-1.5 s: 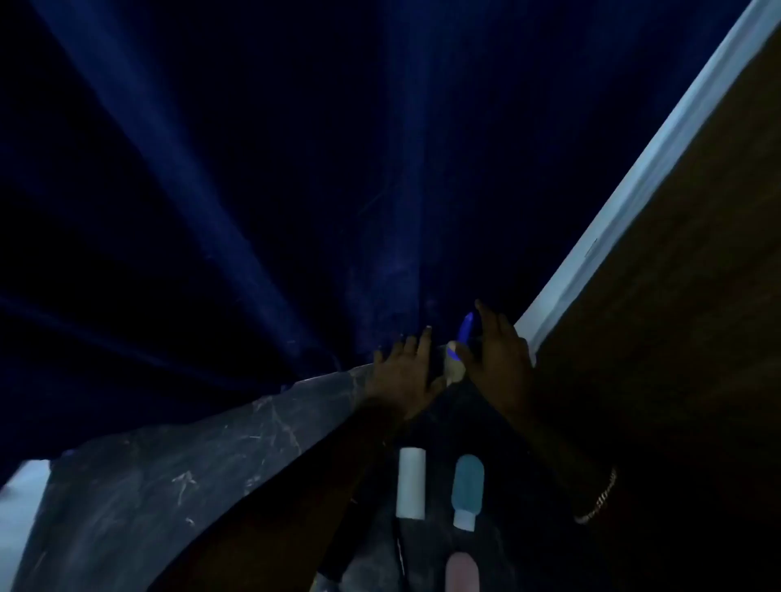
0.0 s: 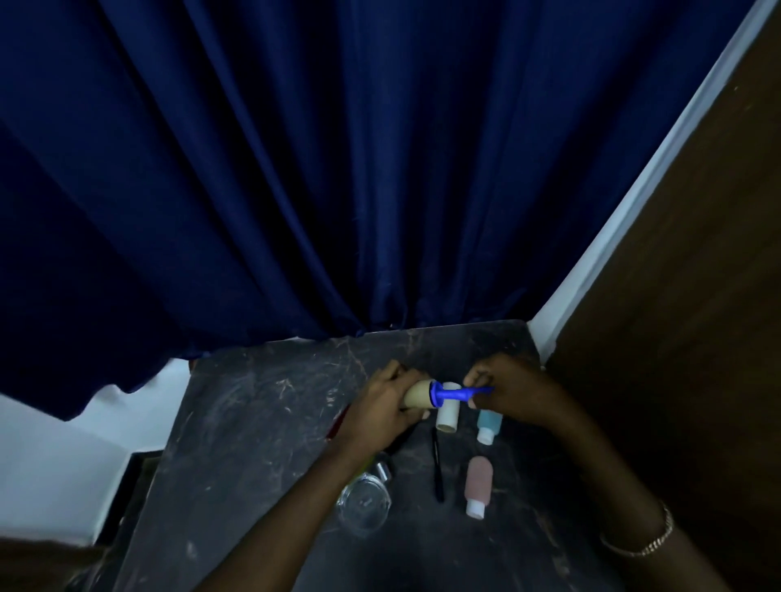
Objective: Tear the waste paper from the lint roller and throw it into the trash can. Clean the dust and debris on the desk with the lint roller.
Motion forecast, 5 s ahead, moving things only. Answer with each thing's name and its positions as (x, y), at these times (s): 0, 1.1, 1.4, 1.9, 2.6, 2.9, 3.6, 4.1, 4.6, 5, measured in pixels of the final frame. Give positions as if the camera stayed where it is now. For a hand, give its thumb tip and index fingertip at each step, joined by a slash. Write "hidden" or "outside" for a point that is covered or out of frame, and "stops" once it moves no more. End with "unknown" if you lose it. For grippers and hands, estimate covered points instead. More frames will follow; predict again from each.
blue lint roller handle: (444, 394) (318, 468) (258, 513) outside outside outside outside outside outside (239, 566)
used beige lint roll: (417, 394) (214, 491) (135, 568) outside outside outside outside outside hidden hidden
left hand: (427, 415)/(431, 378) (222, 513)/(215, 467) outside/(128, 553) outside outside outside outside outside outside outside/(161, 551)
right hand: (473, 403)/(465, 392) (336, 478)/(350, 480) (267, 534)/(274, 537) outside outside outside outside outside outside outside

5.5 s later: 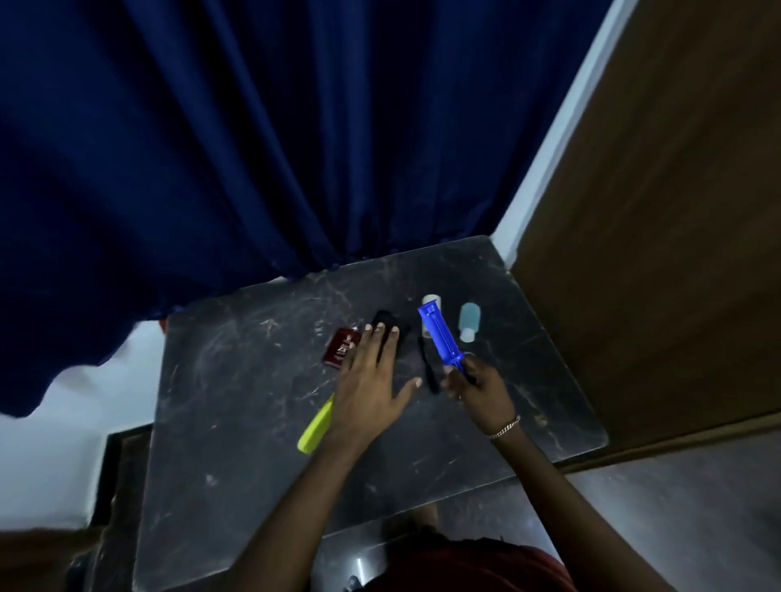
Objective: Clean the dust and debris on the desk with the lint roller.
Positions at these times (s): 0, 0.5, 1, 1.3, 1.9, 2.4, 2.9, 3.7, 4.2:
blue lint roller handle: (450, 354) (516, 326) (519, 324) (524, 320) (464, 324) (431, 340) (438, 351) (457, 292) (496, 255)
white lint roll refill: (431, 306) (431, 306) (434, 302) (453, 298) (390, 324) (396, 344) (411, 352) (433, 280) (483, 246)
left hand: (416, 376)/(390, 331) (464, 316)/(439, 298) (440, 307)/(435, 305) (465, 305)/(449, 301) (386, 340)/(387, 302) (377, 356)/(394, 319) (389, 366)/(410, 328) (402, 323)/(370, 277) (386, 312)/(351, 276)
right hand: (451, 370)/(446, 375) (514, 342)/(509, 343) (519, 340)/(513, 339) (525, 335)/(518, 334) (480, 330)/(477, 333) (446, 339)/(443, 341) (442, 350)/(433, 346) (470, 296)/(468, 308) (489, 267)/(499, 265)

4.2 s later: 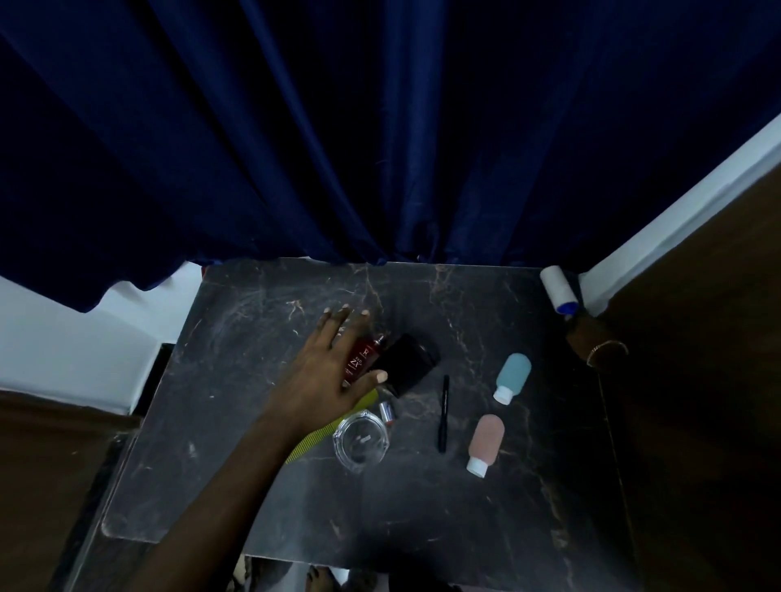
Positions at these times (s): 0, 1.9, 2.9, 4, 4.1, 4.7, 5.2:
blue lint roller handle: (569, 310) (515, 301) (484, 292) (434, 322) (431, 325) (438, 314) (443, 308)
white lint roll refill: (558, 288) (495, 283) (469, 273) (411, 305) (407, 310) (414, 298) (425, 288)
left hand: (383, 370)/(361, 307) (360, 357)/(340, 311) (357, 351)/(329, 297) (342, 359)/(314, 306) (342, 359)/(314, 307) (331, 362)/(303, 311) (330, 364)/(302, 314)
right hand: (554, 322)/(569, 323) (513, 313)/(515, 314) (488, 300)/(495, 306) (437, 328)/(454, 333) (435, 331)/(453, 335) (442, 321)/(458, 326) (446, 316)/(461, 325)

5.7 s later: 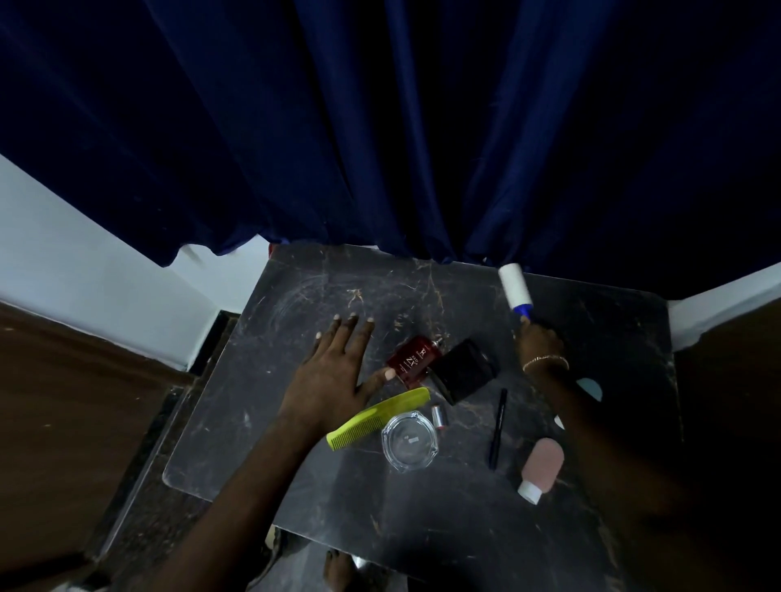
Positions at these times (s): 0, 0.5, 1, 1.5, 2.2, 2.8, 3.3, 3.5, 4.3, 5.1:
blue lint roller handle: (524, 312) (515, 313) (495, 324) (499, 319) (500, 329) (562, 303) (611, 284) stops
white lint roll refill: (515, 286) (504, 286) (470, 305) (480, 300) (474, 312) (536, 289) (595, 297) (600, 298) (599, 299) (591, 307)
left hand: (392, 368)/(367, 315) (404, 368)/(381, 315) (410, 367)/(388, 313) (406, 367)/(386, 314) (402, 371)/(385, 320) (512, 322)/(511, 267) (595, 313)/(586, 297) (602, 311)/(594, 292) (606, 314)/(588, 288) (484, 366)/(474, 308)
right hand: (523, 323)/(532, 336) (519, 320)/(527, 333) (501, 328)/(510, 336) (506, 326)/(512, 338) (508, 334)/(515, 341) (575, 313)/(580, 323) (632, 276)/(639, 269) (631, 269)/(640, 265) (627, 273)/(645, 255) (525, 353)/(566, 311)

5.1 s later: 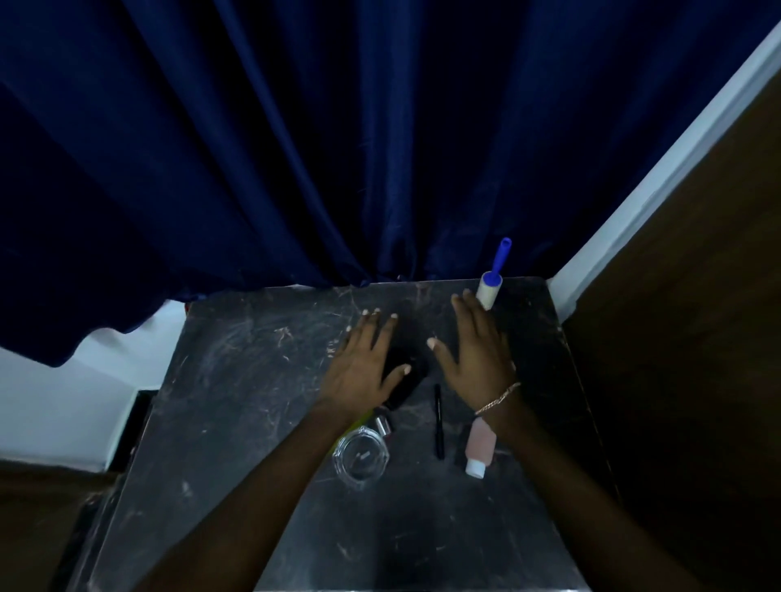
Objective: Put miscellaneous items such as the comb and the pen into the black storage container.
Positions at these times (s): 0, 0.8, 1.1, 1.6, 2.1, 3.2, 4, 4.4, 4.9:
black mesh pen holder: (406, 373) (401, 369) (393, 366) (373, 420) (350, 433) (333, 444) (270, 436) (221, 402) (194, 345)
dark pen: (438, 421) (438, 421) (438, 421) (425, 405) (409, 384) (343, 394) (262, 409) (220, 381) (189, 329)
left hand: (407, 362)/(388, 314) (406, 396)/(382, 352) (403, 392)/(371, 345) (394, 456)/(349, 397) (373, 466)/(330, 409) (359, 474)/(314, 415) (298, 468)/(253, 413) (224, 433)/(207, 379) (193, 375)/(182, 332)
right hand: (434, 339)/(458, 297) (408, 381)/(406, 392) (426, 387)/(420, 377) (441, 416)/(443, 402) (410, 391)/(406, 374) (328, 420)/(321, 371) (280, 467)/(272, 401) (225, 432)/(233, 376) (175, 369)/(192, 328)

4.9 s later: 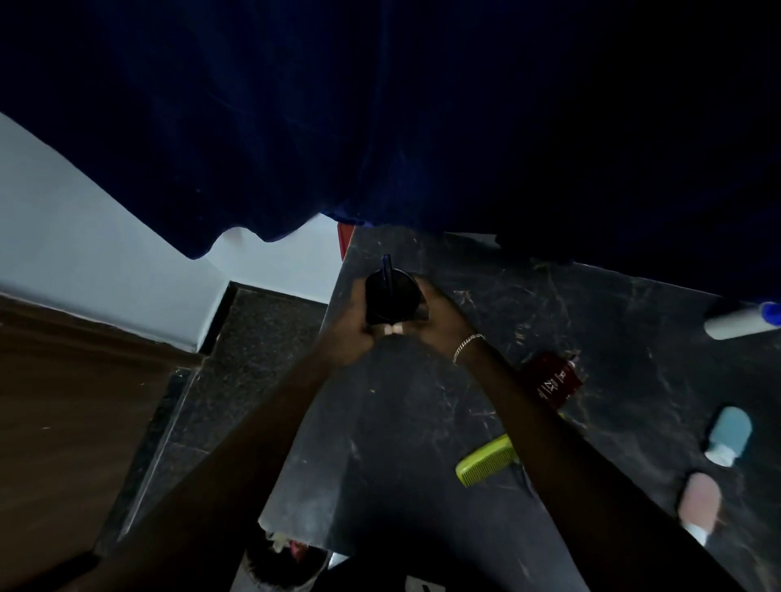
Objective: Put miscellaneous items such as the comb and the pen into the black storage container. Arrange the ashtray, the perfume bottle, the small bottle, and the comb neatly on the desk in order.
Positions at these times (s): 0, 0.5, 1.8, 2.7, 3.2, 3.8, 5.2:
black mesh pen holder: (392, 298) (381, 272) stops
dark pen: (387, 276) (375, 249) stops
clear glass ashtray: (560, 477) (560, 477) (560, 477) (550, 470) (549, 481) (490, 440) (352, 345)
left hand: (383, 332)/(376, 276) (376, 302)/(364, 250) (435, 412)/(420, 354) (542, 481)/(524, 466) (546, 500)/(533, 497) (481, 463)/(473, 462) (330, 358)/(328, 355)
right hand: (388, 332)/(395, 278) (381, 303)/(392, 256) (460, 417)/(499, 359) (592, 497)/(587, 506) (593, 514)/(584, 514) (530, 461)/(533, 467) (364, 344)/(366, 353)

